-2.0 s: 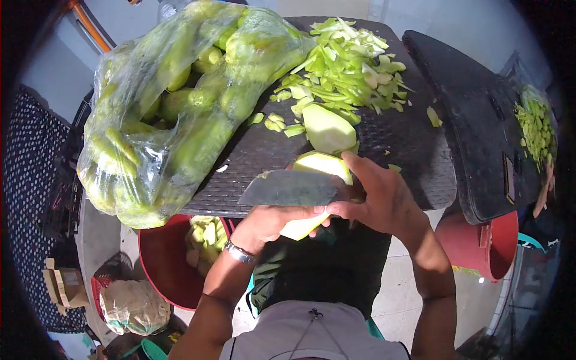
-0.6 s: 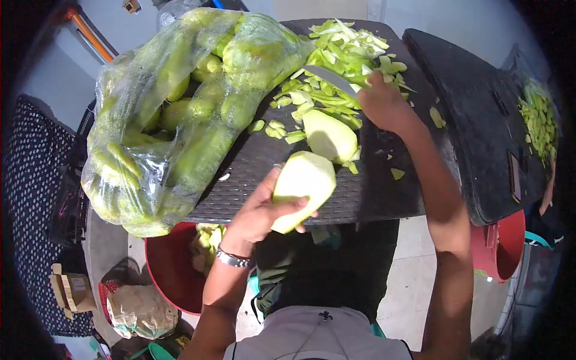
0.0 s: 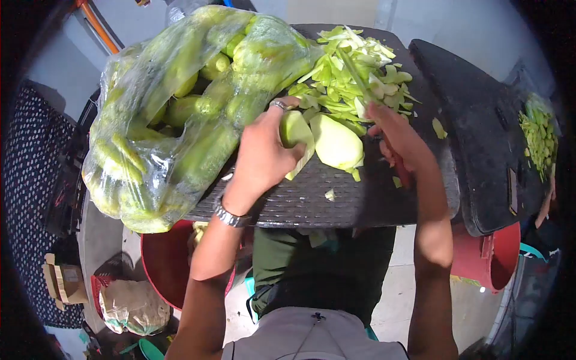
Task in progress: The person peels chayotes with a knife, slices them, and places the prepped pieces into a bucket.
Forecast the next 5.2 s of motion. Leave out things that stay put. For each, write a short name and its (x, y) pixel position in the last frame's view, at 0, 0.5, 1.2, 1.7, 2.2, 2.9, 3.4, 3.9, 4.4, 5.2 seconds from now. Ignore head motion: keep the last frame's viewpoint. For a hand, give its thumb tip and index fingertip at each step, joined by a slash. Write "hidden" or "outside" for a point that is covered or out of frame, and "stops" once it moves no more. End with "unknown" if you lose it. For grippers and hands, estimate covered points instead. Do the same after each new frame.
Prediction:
red-handled kitchen knife: (367, 97) (382, 152) (342, 199) (349, 184) (342, 182) (298, 199) (303, 196) (297, 195) (306, 186) (306, 179)
peeled chayote half: (298, 140) (282, 135) (297, 145) (323, 172) (325, 177) (294, 152) (298, 154) (302, 159) (306, 167) (307, 166)
left hand: (301, 140)/(296, 107) (260, 111)/(285, 109) (270, 127)/(297, 116) (308, 152)/(314, 129) (304, 151)/(322, 139) (248, 139)/(292, 126) (253, 145)/(297, 133) (260, 149)/(301, 138) (266, 159)/(302, 146) (270, 159)/(304, 142)
right hand: (369, 103)/(369, 115) (382, 167)/(385, 138) (347, 233)/(358, 188) (352, 208)/(365, 169) (346, 210)/(357, 170) (313, 252)/(311, 218) (320, 247)/(318, 216) (316, 242)/(313, 212) (322, 227)/(336, 186) (321, 226)/(327, 192)

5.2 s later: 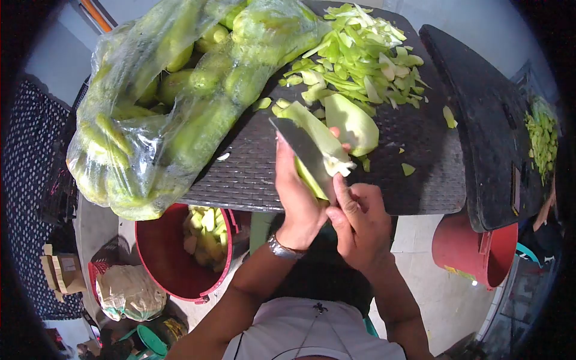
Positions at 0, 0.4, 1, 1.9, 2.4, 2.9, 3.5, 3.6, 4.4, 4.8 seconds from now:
red-handled kitchen knife: (311, 162) (306, 154) (381, 87) (385, 99) (304, 154) (303, 161) (321, 143) (349, 153) (345, 156) (354, 150)
peeled chayote half: (313, 147) (307, 129) (303, 81) (289, 99) (297, 109) (297, 125) (300, 144) (307, 140) (309, 138) (302, 134)
left hand: (272, 138)/(310, 120) (268, 116)/(300, 102) (269, 54)/(305, 54) (246, 77)/(276, 73) (254, 89)/(296, 80) (255, 109)/(293, 98) (289, 132)/(304, 117) (281, 126)/(304, 114) (288, 115)/(311, 110) (275, 109)/(306, 102)
right hand: (327, 215)/(335, 178) (324, 207)/(333, 173) (385, 78)/(377, 81) (394, 135)/(393, 107) (339, 209)/(324, 166) (336, 218)/(322, 177) (342, 194)/(339, 148) (356, 184)/(359, 142) (363, 199)/(365, 151) (374, 185)/(374, 140)

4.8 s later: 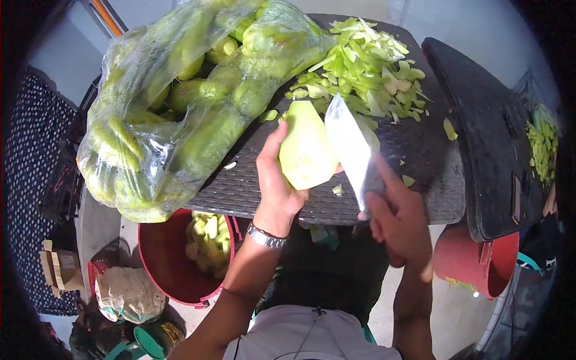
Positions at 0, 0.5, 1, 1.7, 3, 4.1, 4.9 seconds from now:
red-handled kitchen knife: (356, 162) (346, 187) (341, 182) (339, 191) (352, 162) (308, 186) (335, 170)
peeled chayote half: (307, 146) (306, 149) (312, 155) (313, 145) (304, 135) (301, 134) (314, 149)
left hand: (282, 122)/(311, 115) (282, 128)/(309, 122) (298, 133)/(327, 131) (301, 125)/(325, 123) (277, 111)/(302, 107) (259, 113)/(300, 108) (277, 129)/(314, 119)
right hand: (374, 196)/(375, 152) (355, 217)/(363, 178) (348, 210)/(356, 173) (346, 214)/(348, 180) (353, 191)/(356, 161) (334, 235)/(327, 206) (339, 206)/(341, 172)

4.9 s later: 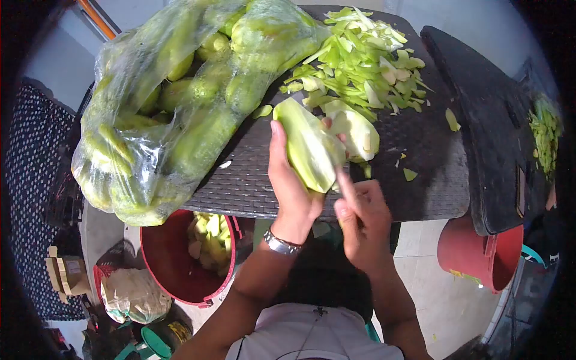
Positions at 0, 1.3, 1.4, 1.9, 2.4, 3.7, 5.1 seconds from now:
red-handled kitchen knife: (331, 166) (341, 192) (341, 191) (343, 193) (348, 195) (345, 190) (301, 167)
peeled chayote half: (308, 145) (294, 136) (297, 138) (313, 146) (299, 136) (294, 141) (292, 144)
left hand: (269, 126)/(307, 113) (271, 112)/(305, 107) (277, 113)/(306, 108) (297, 120)/(331, 118) (275, 108)/(305, 105) (278, 132)/(298, 111) (242, 132)/(291, 105)
right hand: (336, 204)/(337, 169) (350, 222)/(357, 181) (350, 222)/(357, 181) (350, 213)/(356, 176) (359, 226)/(362, 188) (356, 228)/(357, 193) (325, 216)/(320, 180)

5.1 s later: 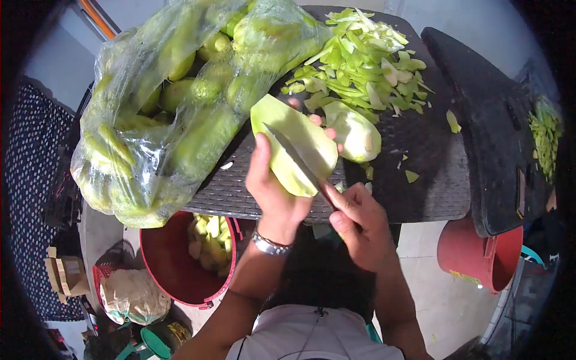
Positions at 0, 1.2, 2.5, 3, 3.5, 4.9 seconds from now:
red-handled kitchen knife: (304, 169) (299, 158) (335, 106) (359, 68) (380, 99) (302, 193)
peeled chayote half: (295, 146) (295, 149) (299, 149) (308, 160) (297, 159) (308, 162)
left hand: (246, 133)/(294, 106) (254, 124)/(301, 112) (284, 120)/(306, 120) (285, 128)/(325, 129) (258, 127)/(311, 122) (262, 145)/(311, 132)
right hand: (328, 218)/(323, 182) (328, 200)/(315, 158) (328, 153)/(347, 127) (332, 92)/(349, 82) (381, 121)/(385, 117) (325, 245)/(319, 210)

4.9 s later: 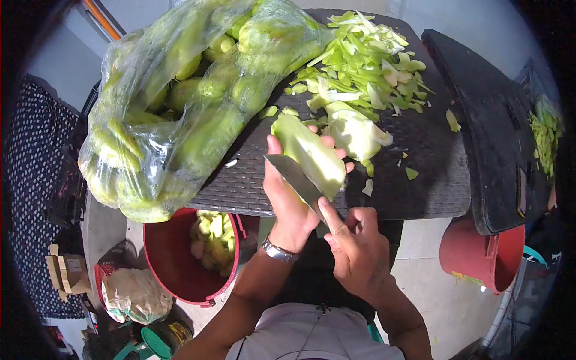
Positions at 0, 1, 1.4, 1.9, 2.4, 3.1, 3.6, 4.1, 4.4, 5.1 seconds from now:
red-handled kitchen knife: (304, 187) (338, 125) (355, 70) (378, 113) (376, 81) (388, 76) (364, 103) (374, 82) (318, 153) (299, 177)
peeled chayote half: (311, 156) (321, 178) (272, 210) (209, 245) hidden hidden hidden hidden hidden hidden
peeled chayote half: (355, 133) (355, 133) (355, 133) (355, 133) (355, 133) (355, 133) (359, 122) (332, 140) (308, 148) (310, 152)
left hand: (266, 140)/(313, 129) (297, 147)/(334, 145) (252, 198)/(297, 186) (204, 225)/(202, 218) (356, 145)/(351, 131) (359, 133)/(349, 123) (359, 120)/(345, 111) (310, 123)/(337, 115) (281, 130)/(306, 116) (286, 141)/(304, 130)
right hand: (327, 238)/(321, 203) (334, 171)/(350, 148) (358, 100)/(370, 91) (367, 137)/(390, 120) (383, 108)/(400, 106) (398, 111)/(403, 106) (365, 137)/(375, 132) (379, 108)/(397, 120) (329, 188)/(361, 155) (318, 209)/(359, 139)

